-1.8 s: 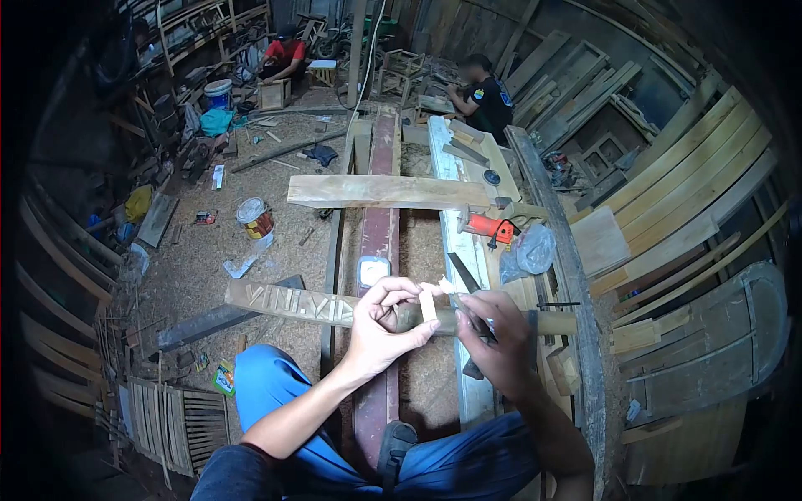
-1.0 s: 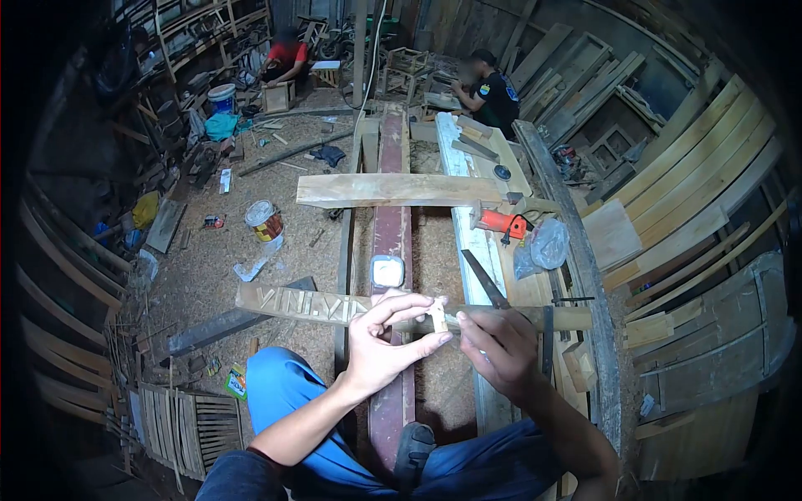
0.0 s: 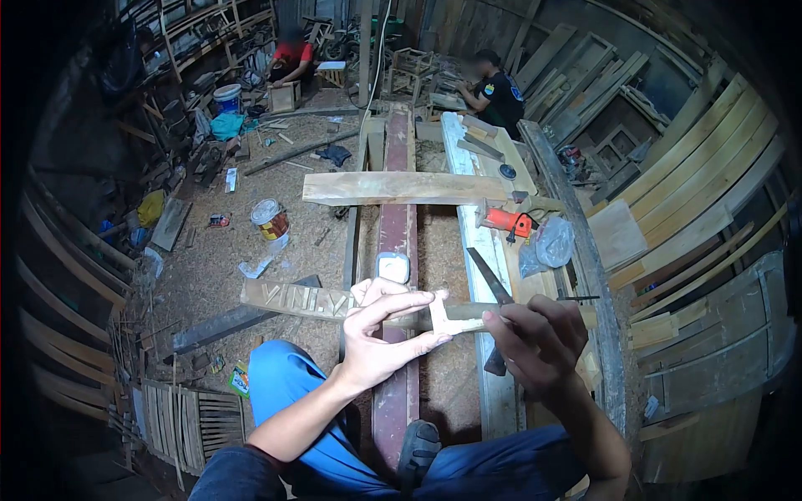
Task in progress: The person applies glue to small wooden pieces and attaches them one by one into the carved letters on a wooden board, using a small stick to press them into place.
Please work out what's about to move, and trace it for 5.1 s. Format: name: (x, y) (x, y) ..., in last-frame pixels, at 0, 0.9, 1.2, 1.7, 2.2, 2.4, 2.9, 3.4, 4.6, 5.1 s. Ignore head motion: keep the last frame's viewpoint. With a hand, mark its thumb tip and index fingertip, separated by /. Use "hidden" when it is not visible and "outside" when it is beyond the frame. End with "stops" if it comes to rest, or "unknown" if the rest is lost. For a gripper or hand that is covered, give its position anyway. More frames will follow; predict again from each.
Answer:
small wooden piece: (439, 314) (441, 320) (444, 326) (444, 335) (442, 331) (441, 329) (441, 326) (442, 323) (442, 317) (440, 315)
left hand: (441, 336)/(428, 296) (440, 347)/(427, 303) (443, 351)/(427, 306) (441, 353)/(414, 308) (439, 347)/(413, 296) (439, 348)/(412, 292) (438, 347)/(409, 287) (439, 345)/(411, 287) (440, 337)/(413, 281) (438, 334)/(412, 277)
right hand: (499, 330)/(490, 315) (499, 335)/(484, 321) (499, 332)/(489, 321) (498, 335)/(489, 325) (498, 338)/(488, 316) (501, 333)/(487, 311) (500, 331)/(484, 302) (503, 331)/(489, 301) stops

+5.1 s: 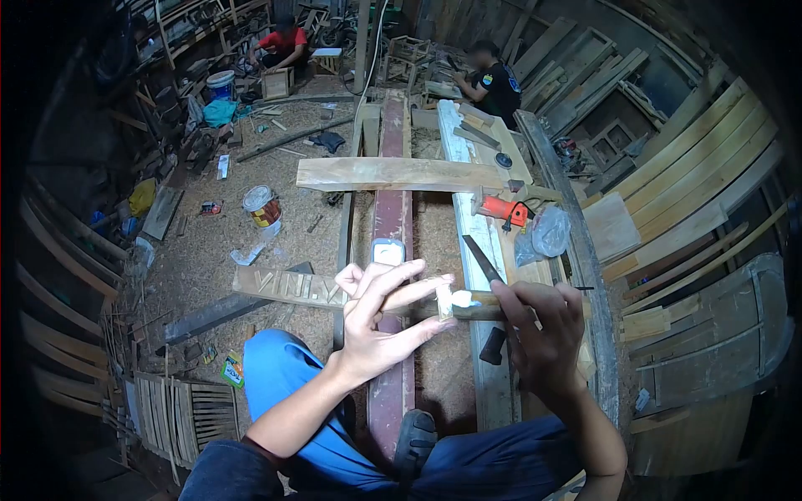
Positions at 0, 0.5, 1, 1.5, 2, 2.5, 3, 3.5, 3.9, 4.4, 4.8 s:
small wooden piece: (445, 301) (442, 302) (442, 304) (442, 307) (436, 305) (432, 305) (438, 313) (430, 310) (425, 308) stops
thin wooden glue applicator stick: (490, 299) (487, 301) (482, 296) (484, 294) (475, 306) (472, 312) (469, 307) (463, 316) (462, 315) (470, 308) (468, 312)
left hand: (442, 321)/(417, 261) (442, 325)/(428, 278) (442, 327)/(430, 282) (443, 332)/(428, 288) (439, 331)/(422, 285) (435, 330)/(415, 284) (441, 337)/(423, 291) (437, 336)/(416, 287) (434, 332)/(412, 286) (425, 333)/(400, 285) (427, 331)/(403, 285)
right hand: (508, 313)/(494, 283) (508, 313)/(493, 286) (504, 311)/(489, 280) (503, 309)/(491, 277) (498, 319)/(480, 288) (489, 322)/(475, 291) (489, 318)/(475, 286) (485, 327)/(471, 293) (483, 328)/(468, 294) (490, 318)/(475, 285) (489, 324)/(472, 291)

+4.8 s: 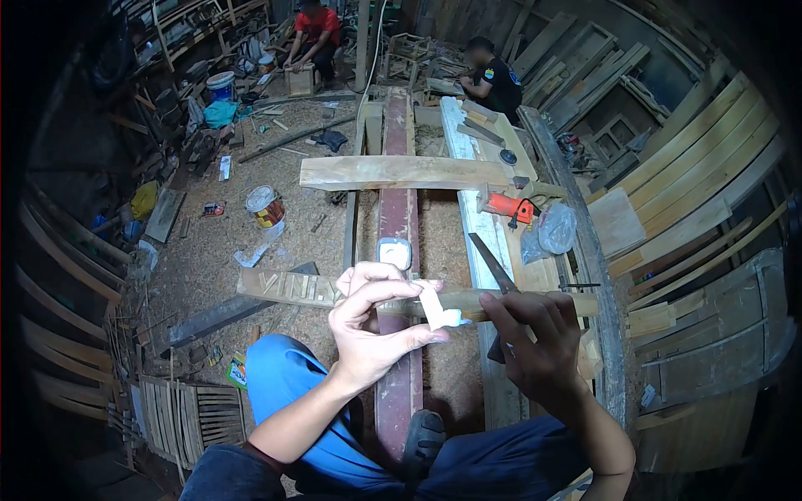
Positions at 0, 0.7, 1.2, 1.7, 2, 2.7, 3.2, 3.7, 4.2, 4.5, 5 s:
small wooden piece: (432, 309) (445, 317) (451, 323) (441, 316) (436, 315) (450, 327) (448, 322) (444, 321) (447, 328) (436, 317) (433, 315)
left hand: (439, 335)/(414, 289) (448, 340)/(429, 297) (451, 349)/(432, 300) (450, 343)/(428, 296) (446, 341)/(421, 298) (454, 352)/(435, 315) (453, 355)/(435, 306) (450, 352)/(428, 305) (451, 361)/(432, 310) (440, 349)/(414, 297) (442, 343)/(420, 298)
right hand: (501, 327)/(485, 294) (499, 329)/(484, 297) (502, 324)/(490, 291) (502, 330)/(489, 297) (499, 332)/(484, 301) (503, 324)/(490, 293) (511, 317)/(500, 285) (503, 326)/(489, 296) (507, 320)/(491, 289) (502, 331)/(484, 300) (510, 330)/(492, 296)

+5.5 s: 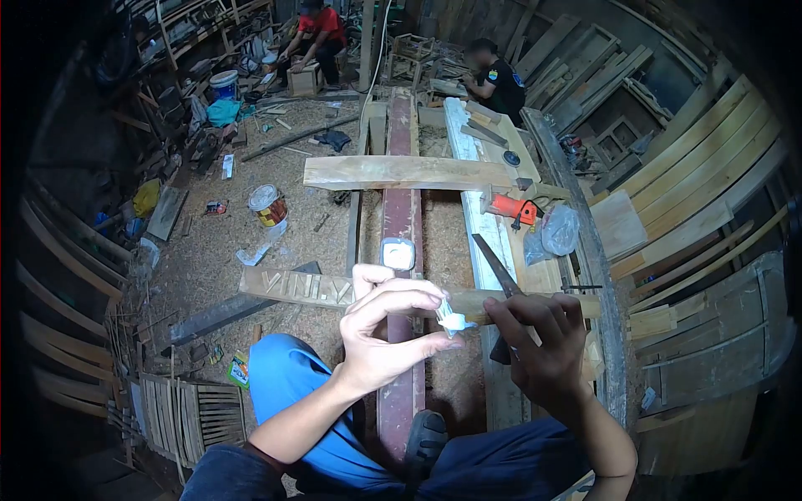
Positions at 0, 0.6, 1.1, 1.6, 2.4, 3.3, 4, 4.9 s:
small wooden piece: (446, 317) (449, 320) (453, 323) (440, 299) (435, 301) (430, 312) (441, 293) (436, 282)
thin wooden glue applicator stick: (485, 319) (488, 318) (495, 313) (508, 297) (502, 277) (461, 290) stops
left hand: (452, 340)/(435, 305) (452, 347)/(435, 307) (455, 348)/(439, 305) (453, 324)/(429, 279) (445, 314)/(430, 289) (436, 320)/(424, 307) (449, 301)/(435, 288) (445, 287)/(431, 275)
right hand: (509, 331)/(489, 298) (516, 331)/(494, 298) (514, 325)/(499, 293) (529, 314)/(515, 282) (510, 288)/(514, 267) (465, 291)/(466, 287) (480, 317)/(482, 301) (470, 315)/(471, 302)

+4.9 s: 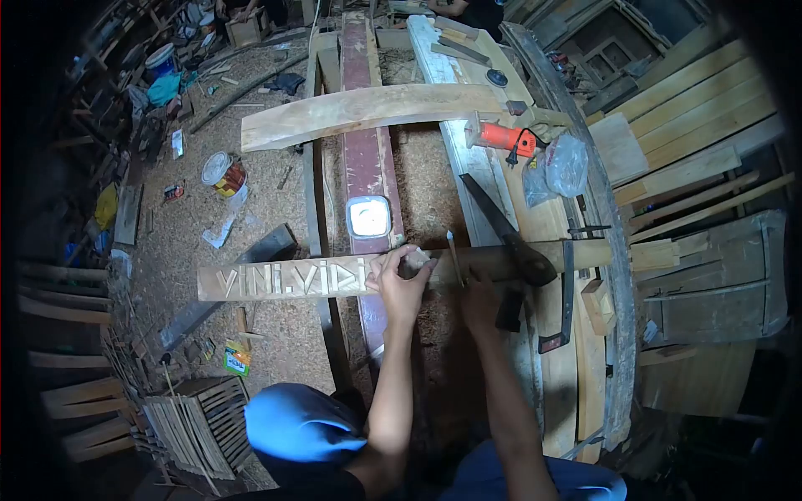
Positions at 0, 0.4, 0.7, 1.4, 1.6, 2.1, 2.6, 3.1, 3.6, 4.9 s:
small wooden piece: (422, 256) (432, 260) (453, 269) (643, 266) (653, 266) (656, 262) (529, 250) (447, 249) (476, 258) (474, 279)
left hand: (435, 262)/(414, 247) (442, 267)/(423, 253) (463, 275)/(443, 258) (632, 278)/(643, 259) (642, 277)/(658, 256) (640, 283)/(649, 259) (516, 255)/(513, 242) (437, 253)/(433, 239) (469, 266)/(462, 256) (471, 292)/(466, 288)
right hand: (468, 284)/(468, 267) (471, 280)/(468, 268) (476, 279)/(471, 271) (647, 276)/(655, 263) (654, 274)/(661, 261) (662, 268)/(668, 256) (531, 256)/(539, 241) (455, 254)/(463, 240) (508, 261)/(514, 239) (481, 276)/(482, 260)

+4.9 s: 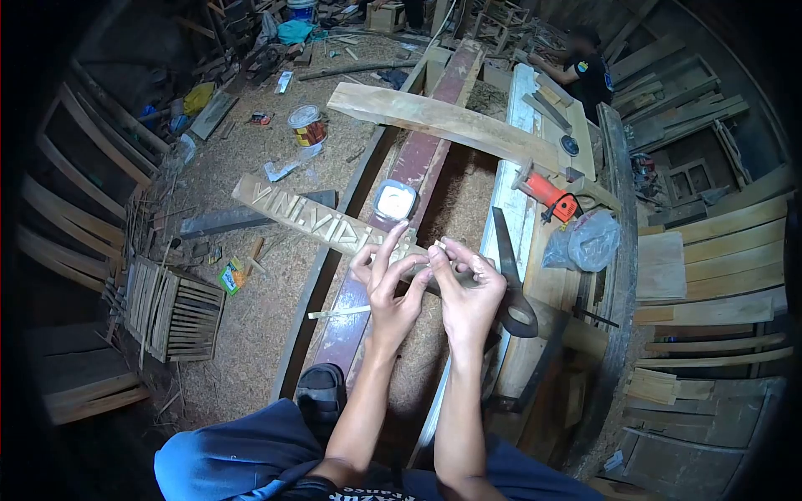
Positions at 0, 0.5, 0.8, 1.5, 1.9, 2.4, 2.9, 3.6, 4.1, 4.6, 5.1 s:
small wooden piece: (432, 254) (459, 254) (461, 263) (437, 275) (469, 284) (447, 268) (430, 255) stops
left hand: (428, 270)/(422, 260) (428, 267)/(424, 255) (411, 261)/(409, 246) (427, 277)/(430, 264) (461, 287)/(461, 275) (425, 280)/(416, 261) (418, 285)/(406, 268) stops
right hand: (435, 248)/(446, 239) (458, 257)/(467, 253) (458, 261)/(464, 255) (438, 279)/(453, 268) (472, 291)/(482, 281) (447, 273)/(453, 268) (433, 257)/(436, 248) (430, 257)/(433, 249) (429, 258)/(430, 252) stops

